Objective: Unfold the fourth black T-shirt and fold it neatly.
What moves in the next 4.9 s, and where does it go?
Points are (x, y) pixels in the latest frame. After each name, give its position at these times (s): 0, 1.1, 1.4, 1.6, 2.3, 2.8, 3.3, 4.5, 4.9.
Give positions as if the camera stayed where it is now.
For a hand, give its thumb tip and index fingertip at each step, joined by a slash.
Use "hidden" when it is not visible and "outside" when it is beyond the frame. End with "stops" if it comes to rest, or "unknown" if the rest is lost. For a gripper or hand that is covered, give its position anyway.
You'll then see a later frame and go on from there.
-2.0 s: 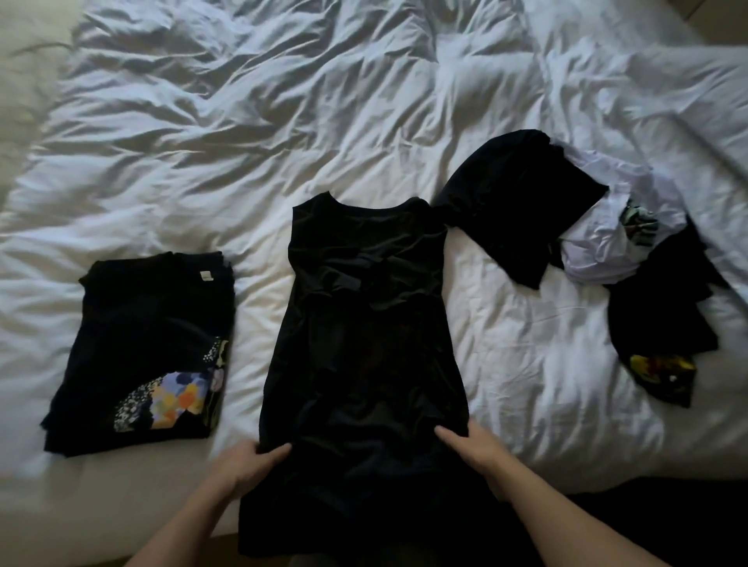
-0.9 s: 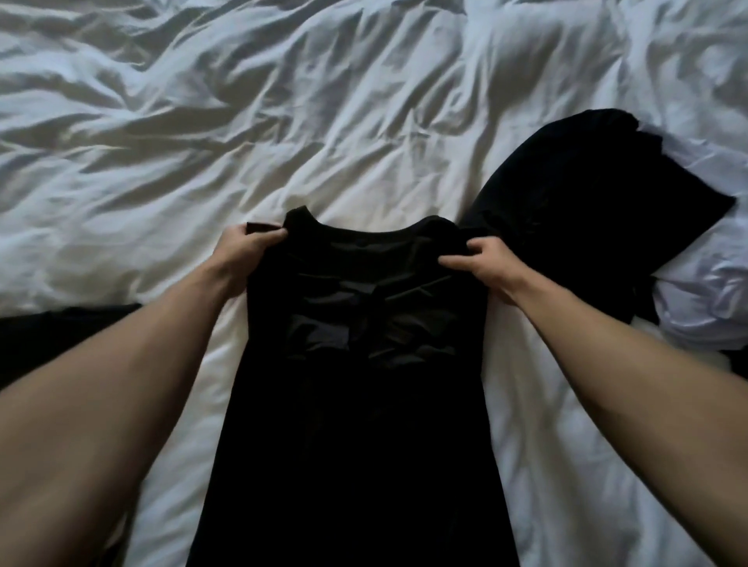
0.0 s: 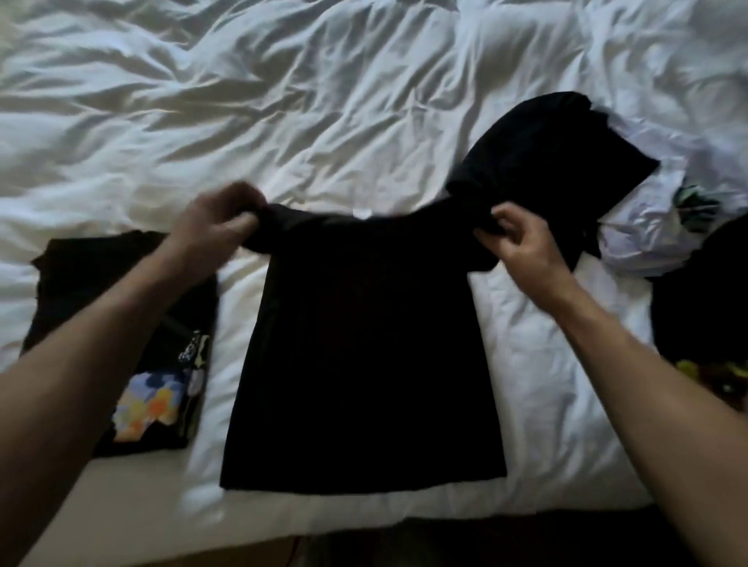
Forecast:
black T-shirt with white lettering and portraits: (367, 339) (366, 387) (369, 392) (366, 387) (364, 407) (439, 399) (552, 400) (534, 398) (535, 399)
left hand: (254, 223)/(269, 217) (273, 421)/(242, 418) (285, 437)/(280, 430) (288, 418)/(282, 411) (266, 414)/(270, 408) (394, 443)/(377, 435) (625, 441)/(595, 444) (485, 429)/(484, 443) (532, 425)/(508, 427)
right hand: (472, 233)/(482, 226) (441, 418)/(486, 390) (393, 392)/(410, 352) (314, 348)/(321, 328) (285, 308)/(283, 299) (401, 303)/(382, 298) (584, 298)/(568, 302) (494, 314)/(491, 295) (503, 322)/(501, 301)

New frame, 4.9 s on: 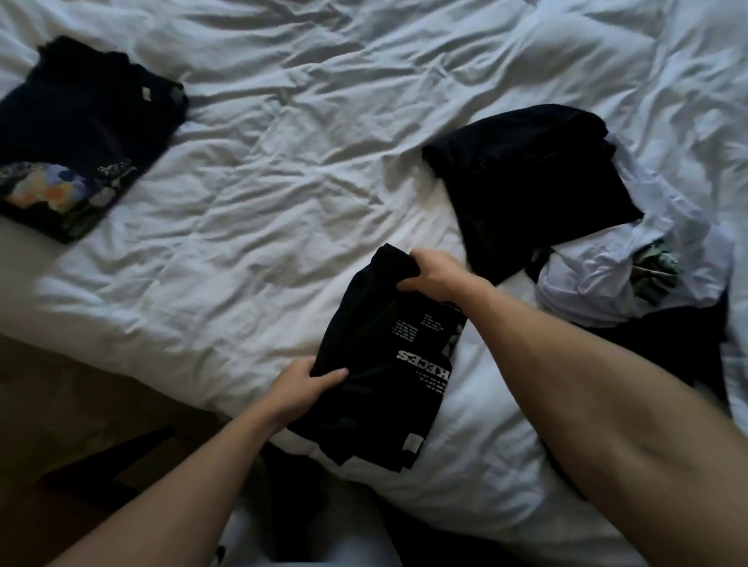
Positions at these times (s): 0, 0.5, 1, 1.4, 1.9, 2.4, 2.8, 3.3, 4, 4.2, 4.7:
black T-shirt with white lettering and portraits: (383, 362) (289, 287) (294, 284) (290, 287) (294, 271) (283, 269) (271, 268) (267, 241) (294, 237) (270, 206) (9, 52)
left hand: (354, 372)/(344, 373) (271, 226)/(271, 215) (241, 263)/(182, 247) (221, 246)/(215, 246) (225, 228)/(233, 229) (220, 231)/(220, 225) (217, 223)/(226, 224) (205, 164)/(239, 166) (273, 181)/(282, 188) (245, 138)/(276, 166) outside
right hand: (397, 284)/(410, 269) (360, 299)/(364, 300) (287, 232)/(312, 211) (279, 218)/(289, 233) (275, 191)/(276, 202) (264, 206)/(274, 197) (260, 213)/(279, 165) (206, 251)/(255, 181) (286, 202)/(285, 193) (266, 178)/(264, 182) (55, 34)/(30, 27)

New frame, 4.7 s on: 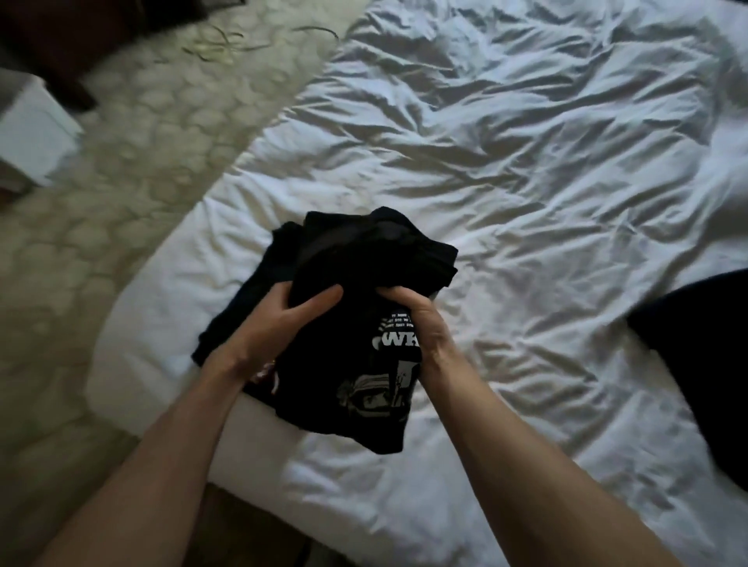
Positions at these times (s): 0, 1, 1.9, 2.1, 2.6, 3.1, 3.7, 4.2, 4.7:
black T-shirt with white lettering and portraits: (360, 327) (304, 328) (305, 330) (307, 331) (306, 329) (303, 326) (306, 325) stops
left hand: (343, 292)/(351, 296) (248, 317)/(261, 285) (308, 239)/(302, 226) (298, 234)/(301, 237) (288, 276)/(272, 248) (280, 319)/(283, 291) (249, 327)/(254, 304) (221, 310)/(225, 317) (220, 327)/(229, 320)
right hand: (376, 293)/(361, 293) (319, 307)/(347, 299) (342, 264)/(349, 262) (340, 263)/(351, 265) (333, 314)/(355, 303) (295, 338)/(324, 315) (316, 295)/(339, 273) (305, 339)/(341, 318) (287, 356)/(330, 340)

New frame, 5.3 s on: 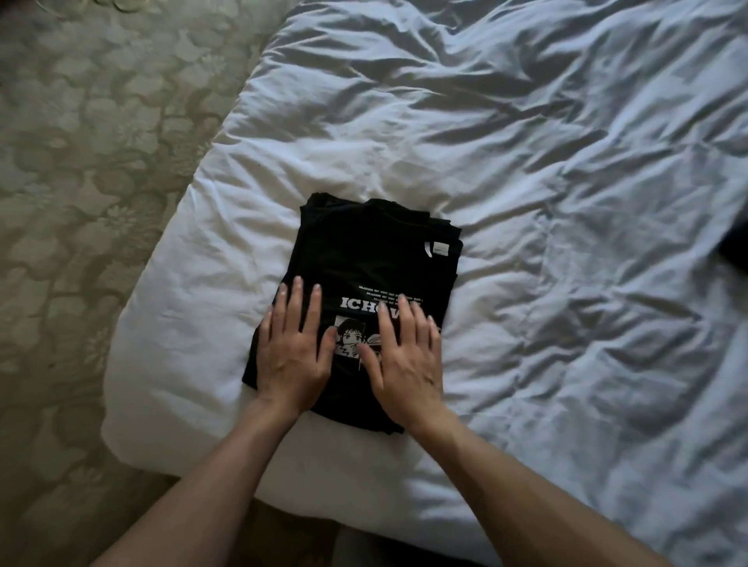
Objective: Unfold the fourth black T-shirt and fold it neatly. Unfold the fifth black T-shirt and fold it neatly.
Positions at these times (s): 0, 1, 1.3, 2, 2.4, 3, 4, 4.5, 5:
plain-looking black T-shirt: (736, 243) (736, 243) (736, 243) (736, 243) outside outside outside outside outside
left hand: (331, 328)/(315, 290) (411, 286)/(396, 261) (555, 276)/(533, 274) outside outside outside outside outside outside
right hand: (365, 341)/(388, 308) (443, 284)/(451, 265) (581, 285)/(576, 280) outside outside outside outside outside unknown

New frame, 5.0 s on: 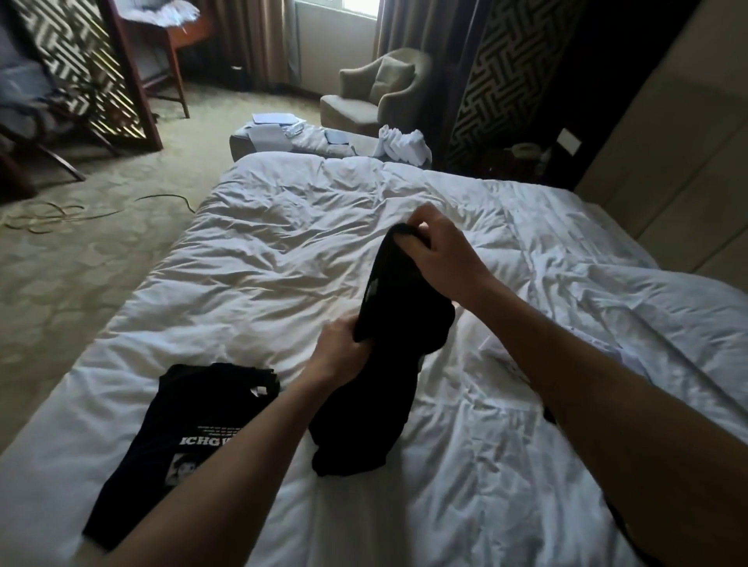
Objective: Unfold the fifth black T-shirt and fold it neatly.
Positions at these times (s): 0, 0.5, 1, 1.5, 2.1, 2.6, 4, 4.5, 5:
plain-looking black T-shirt: (380, 357) (374, 323) (369, 344) (382, 332) (394, 347) (425, 354) (375, 397) stops
left hand: (377, 337)/(372, 340) (293, 271)/(297, 283) (400, 193)/(406, 209) (410, 300)/(386, 247) (327, 260)/(338, 259) (349, 236)/(343, 220) (346, 287)/(345, 285) (328, 343)/(321, 353) (318, 334)/(312, 342)
right hand: (398, 233)/(407, 235) (460, 213)/(459, 217) (394, 234)/(402, 183) (416, 192)/(433, 198) (484, 274)/(470, 282) (622, 235)/(583, 219) (412, 300)/(413, 300) (431, 344)/(451, 353) (423, 345)/(423, 344)

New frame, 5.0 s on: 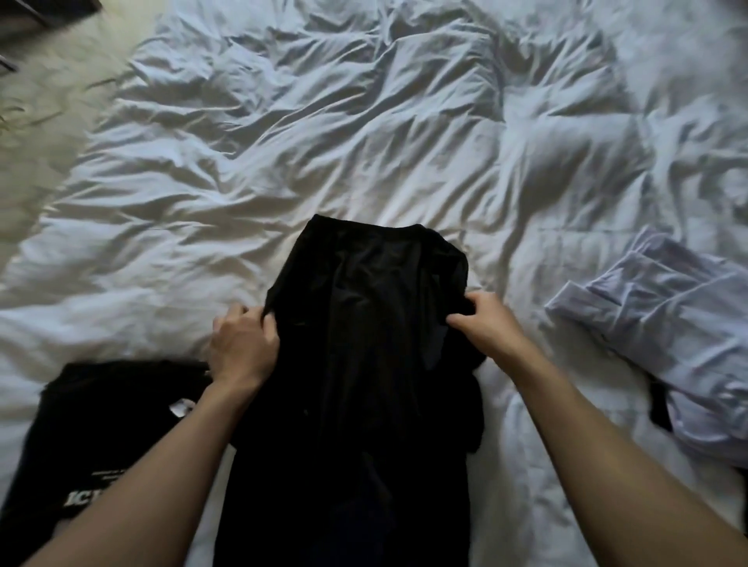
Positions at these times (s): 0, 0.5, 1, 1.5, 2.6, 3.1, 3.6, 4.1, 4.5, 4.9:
plain-looking black T-shirt: (362, 403) (351, 403) (345, 404) (351, 388) (354, 390) (357, 397) (360, 372) (364, 353) (355, 357) (358, 380)
left hand: (266, 311)/(261, 322) (309, 338)/(318, 331) (329, 352)/(334, 360) (313, 284)/(316, 278) (351, 373)/(341, 370) (356, 343)/(348, 357) (316, 264)/(300, 268) (302, 214)/(304, 217) (333, 307)/(341, 290) (334, 299)/(324, 301)
right hand: (450, 321)/(451, 316) (426, 338)/(431, 328) (356, 402)/(364, 386) (403, 299)/(416, 295) (406, 288)/(416, 265) (405, 337)/(432, 312) (400, 293)/(414, 267) (437, 240)/(448, 237) (365, 321)/(373, 288) (396, 336)/(413, 303)

